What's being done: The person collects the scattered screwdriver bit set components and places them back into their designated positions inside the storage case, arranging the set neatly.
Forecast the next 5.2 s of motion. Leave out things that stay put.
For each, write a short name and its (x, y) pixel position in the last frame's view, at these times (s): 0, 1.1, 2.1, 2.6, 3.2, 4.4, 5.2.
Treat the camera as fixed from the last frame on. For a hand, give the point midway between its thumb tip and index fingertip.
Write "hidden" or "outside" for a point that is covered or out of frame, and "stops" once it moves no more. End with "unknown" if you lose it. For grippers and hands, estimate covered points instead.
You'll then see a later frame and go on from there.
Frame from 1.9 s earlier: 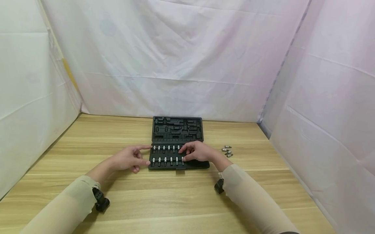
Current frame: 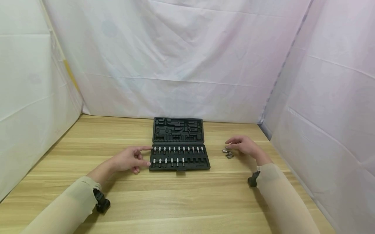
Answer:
silver socket bit with black tip: (228, 147) (227, 144) (204, 146) (195, 152) (189, 158) (189, 161) (189, 162)
right hand: (228, 145) (227, 142) (205, 146) (196, 153) (189, 158) stops

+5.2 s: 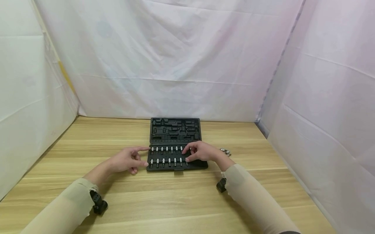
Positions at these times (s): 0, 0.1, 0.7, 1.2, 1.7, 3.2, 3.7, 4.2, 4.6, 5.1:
silver socket bit with black tip: (229, 155) (229, 155) (229, 155) (229, 155) (229, 155) (228, 157) (225, 155) (217, 150) (210, 150) (202, 152)
right hand: (184, 158) (184, 158) (184, 158) (185, 157) (203, 146) (230, 160) (226, 157) (216, 151) (210, 151) (202, 153)

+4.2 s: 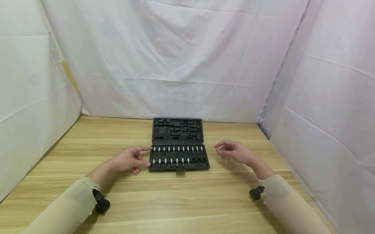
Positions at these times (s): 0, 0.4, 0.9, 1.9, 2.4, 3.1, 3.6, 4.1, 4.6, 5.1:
silver socket bit with black tip: (219, 151) (212, 151) (204, 153) (194, 159) stops
right hand: (218, 151) (212, 152) (204, 154) (194, 160) (195, 162) (192, 159) (192, 159) (192, 159) (192, 159) (198, 155)

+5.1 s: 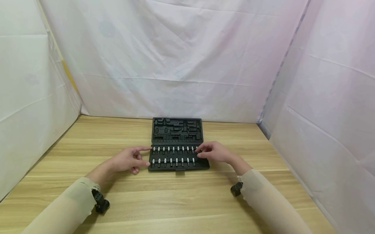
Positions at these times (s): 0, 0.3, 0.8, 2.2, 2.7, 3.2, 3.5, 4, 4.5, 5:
silver socket bit with black tip: (229, 153) (229, 153) (229, 153) (229, 156) (224, 153) (218, 152) (214, 151) (212, 151) (205, 154) (200, 158)
right hand: (198, 155) (210, 151) (227, 152) (231, 157) (226, 154) (217, 151) (215, 151) (212, 151) (206, 155) (200, 159)

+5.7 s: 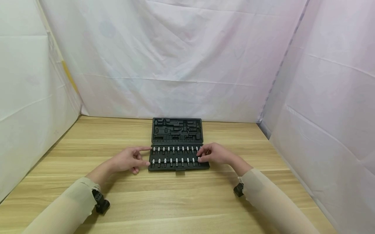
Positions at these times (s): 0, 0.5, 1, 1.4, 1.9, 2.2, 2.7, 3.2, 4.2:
right hand: (199, 160) (197, 158) (197, 158) (197, 158) (197, 158) (197, 158) (197, 157) (210, 146) (224, 150)

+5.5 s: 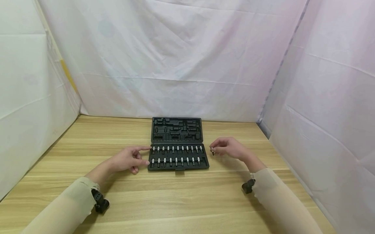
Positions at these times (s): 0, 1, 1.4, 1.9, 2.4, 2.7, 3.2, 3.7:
silver socket bit with black tip: (212, 151) (204, 157) stops
right hand: (213, 150) (204, 157) (204, 159) (203, 156) stops

